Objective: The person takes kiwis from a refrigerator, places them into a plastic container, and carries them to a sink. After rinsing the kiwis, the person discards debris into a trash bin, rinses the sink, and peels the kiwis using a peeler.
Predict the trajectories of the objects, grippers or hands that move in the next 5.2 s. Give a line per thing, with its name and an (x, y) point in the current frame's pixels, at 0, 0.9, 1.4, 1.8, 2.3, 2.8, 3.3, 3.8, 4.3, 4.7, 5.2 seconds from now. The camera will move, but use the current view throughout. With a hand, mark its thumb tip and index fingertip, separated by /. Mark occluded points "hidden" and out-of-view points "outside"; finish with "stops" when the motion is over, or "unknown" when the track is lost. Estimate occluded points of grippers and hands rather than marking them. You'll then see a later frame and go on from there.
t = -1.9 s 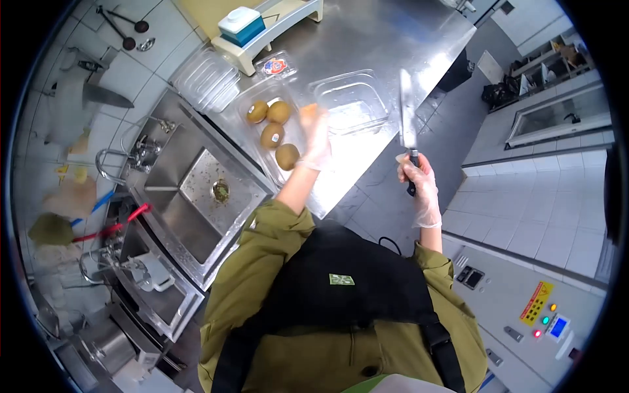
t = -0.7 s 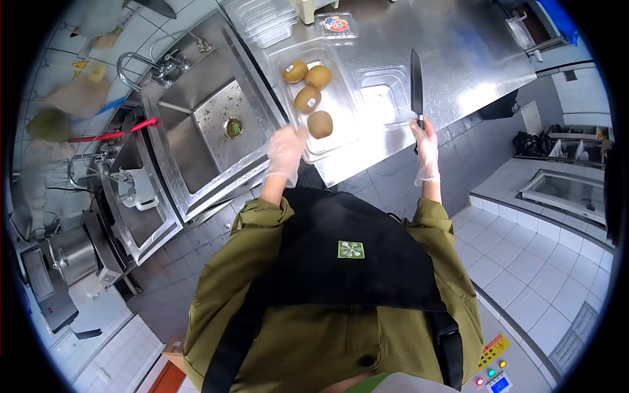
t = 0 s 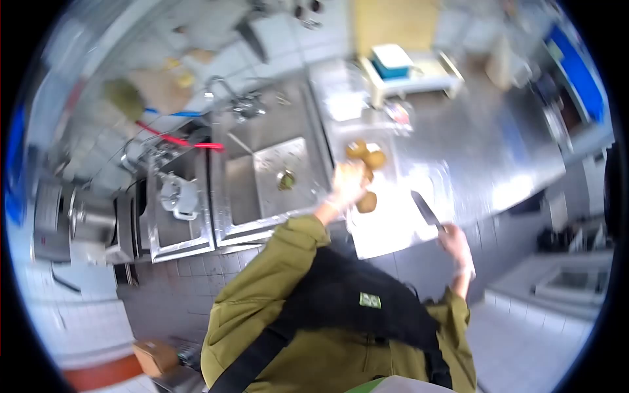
black-handled kitchen knife: (429, 214) (437, 202) stops
Y-shaped peeler with dark blue handle: hidden outside (337, 102) (407, 208) (396, 211) (314, 168) (259, 169) (271, 174) (278, 191) (279, 162) (293, 182)
kiwi: (365, 177) (365, 177) (365, 177) (365, 177) (371, 166) (267, 159) (235, 168) (242, 170) (247, 181) (247, 189) (241, 193)
left hand: (367, 179)/(360, 174) (263, 2)/(247, 6) outside/(278, 3) (368, 189)/(368, 187) (377, 174)/(368, 164) (251, 151)/(270, 148) (222, 157)/(235, 157) (232, 162)/(238, 163) (239, 174)/(243, 176) (238, 182)/(245, 183) (232, 184)/(242, 188)
right hand: (441, 235)/(444, 225) (400, 227)/(407, 220) (381, 195)/(383, 188) (383, 192)/(379, 189) (377, 208)/(373, 205) (293, 167)/(292, 172) (245, 166)/(256, 164) (256, 166)/(269, 165) (260, 179)/(274, 177) (269, 157)/(280, 156) (284, 177)/(287, 170)

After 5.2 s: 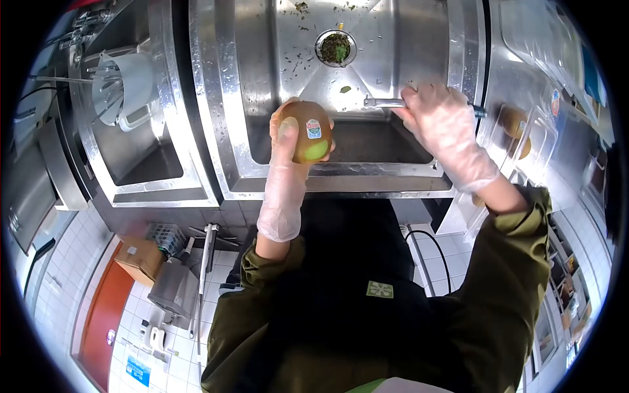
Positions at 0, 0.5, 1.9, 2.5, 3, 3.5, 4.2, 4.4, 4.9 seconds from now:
Y-shaped peeler with dark blue handle: (401, 103) (385, 128) (476, 202) (470, 200) (472, 197) (469, 199) (471, 194) (473, 193) (467, 202)
kiwi: (305, 132) (327, 122) (451, 192) (443, 190) (446, 186) (442, 188) (444, 183) (447, 182) (441, 192)
left hand: (287, 118)/(298, 104) (296, 106)/(315, 95) (339, 71)/(336, 59) (342, 67)/(335, 62) (341, 65)/(334, 61) (340, 62)/(333, 59) (338, 63)/(333, 60) (337, 56)/(336, 56) (338, 49)/(338, 49)
right hand: (404, 103)/(418, 95) (386, 121)/(409, 127) (476, 203)/(434, 168) (465, 197)/(428, 167) (469, 194)/(431, 165) (464, 195)/(427, 168) (469, 192)/(426, 163) (474, 193)/(433, 162) (465, 197)/(424, 171)

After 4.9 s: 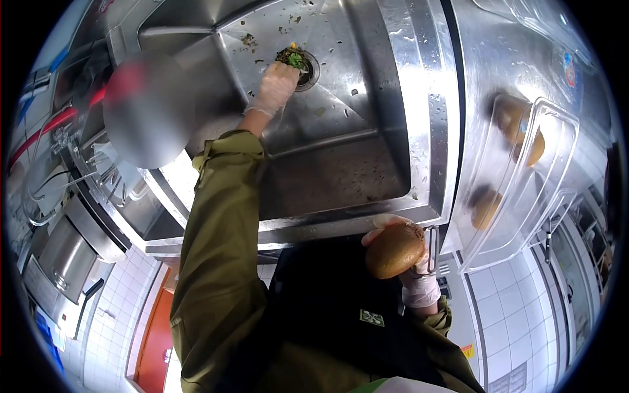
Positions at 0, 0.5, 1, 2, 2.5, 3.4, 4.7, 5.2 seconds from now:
Y-shaped peeler with dark blue handle: (432, 258) (411, 306) (323, 390) (198, 344) (211, 312) (229, 321) stops
kiwi: (395, 251) (373, 297) (295, 376) (201, 342) (215, 310) (235, 319) stops
metal sink strainer basket: (293, 62) (218, 58) (159, 366) (216, 347) (222, 318) (287, 315) (304, 304) (294, 308)
left hand: (293, 75)/(293, 75) (236, 73)/(237, 72) (178, 299)/(175, 304) (222, 341)/(220, 342) (228, 308)/(226, 310) (290, 320)/(291, 318) (311, 303)/(311, 302) (301, 310)/(300, 307)
right hand: (423, 258)/(383, 219) (399, 313)/(364, 258) outside/(282, 357) (193, 349)/(200, 336) (208, 316)/(214, 303) (228, 324)/(237, 313) stops

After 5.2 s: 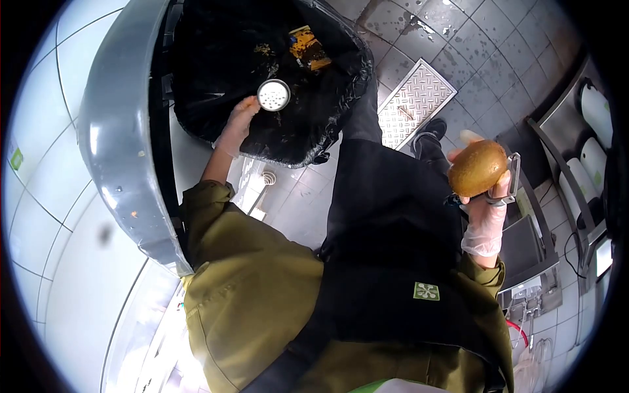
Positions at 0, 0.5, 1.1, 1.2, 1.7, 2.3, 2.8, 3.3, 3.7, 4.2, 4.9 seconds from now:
Y-shaped peeler with dark blue handle: (502, 196) (505, 200) (509, 200) (508, 200) (523, 335) (402, 354) (383, 340) (389, 344) stops
kiwi: (478, 168) (481, 169) (484, 172) (484, 172) (523, 329) (410, 350) (390, 335) (396, 340) stops
metal sink strainer basket: (273, 95) (271, 137) (280, 95) (286, 86) (572, 268) (454, 345) (444, 274) stops
left hand: (261, 105)/(265, 99) (254, 137)/(256, 137) (290, 111)/(287, 109) (294, 105)/(292, 105) (554, 270)/(556, 280) (450, 342)/(451, 345) (443, 273)/(443, 272) (447, 336)/(449, 336) (449, 329)/(452, 328) (459, 317)/(459, 316) (458, 316)/(458, 314)
right hand: (515, 175)/(468, 138) (518, 178)/(471, 139) (521, 181)/(479, 142) (520, 182)/(476, 142) (529, 341)/(529, 309) (404, 356)/(417, 344) (384, 340)/(392, 329) (392, 345)/(399, 333) stops

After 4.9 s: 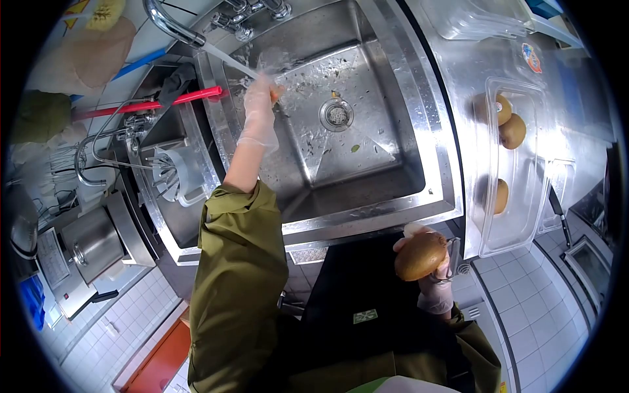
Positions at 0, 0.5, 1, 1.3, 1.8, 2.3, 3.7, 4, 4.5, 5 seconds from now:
Y-shaped peeler with dark blue handle: (450, 270) (449, 277) (454, 281) (458, 256) (344, 175) (312, 164) (305, 147) (304, 152) (308, 145) (338, 105)
kiwi: (421, 256) (420, 262) (429, 265) (437, 240) (325, 149) (257, 161) (276, 168) (283, 168) (292, 163) (287, 166)
left hand: (268, 76)/(272, 80) (277, 90)/(280, 89) outside outside (295, 134)/(338, 135) (228, 156)/(258, 132) (256, 157)/(274, 142) (258, 157)/(284, 147) (265, 148)/(296, 139) (265, 154)/(286, 147)
right hand: (446, 267)/(416, 226) (446, 269)/(416, 232) (455, 270)/(425, 236) (464, 243)/(436, 220) (336, 155)/(328, 164) (309, 152)/(314, 173) (296, 144)/(312, 131) (298, 153)/(308, 137) (304, 144)/(317, 129) (333, 106)/(347, 96)

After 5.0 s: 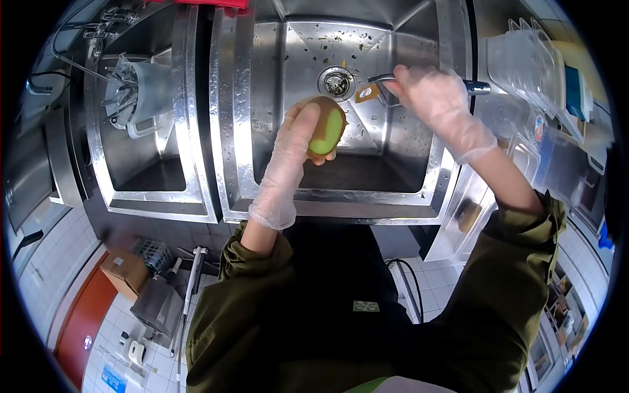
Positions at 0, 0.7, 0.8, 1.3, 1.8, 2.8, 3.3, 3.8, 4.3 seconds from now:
Y-shaped peeler with dark blue handle: (395, 86) (366, 137) (357, 139) (358, 147) (371, 146) (378, 123) (392, 139) (417, 105) (372, 187)
kiwi: (323, 127) (310, 131) (315, 132) (323, 136) (308, 146) (313, 152) (308, 150) (306, 159) (320, 188)
left hand: (310, 103)/(321, 103) (295, 117)/(310, 107) (305, 118)/(309, 104) (317, 123)/(309, 106) (292, 133)/(301, 116) (324, 152)/(315, 116) (272, 126)/(308, 113) (281, 144)/(318, 119) (294, 179)/(323, 124)
right hand: (392, 85)/(407, 83) (358, 130)/(375, 118) (349, 134)/(371, 119) (351, 141)/(374, 129) (361, 138)/(388, 127) (364, 116)/(388, 108) (383, 128)/(404, 115) (424, 116)/(419, 103) (352, 189)/(387, 168)

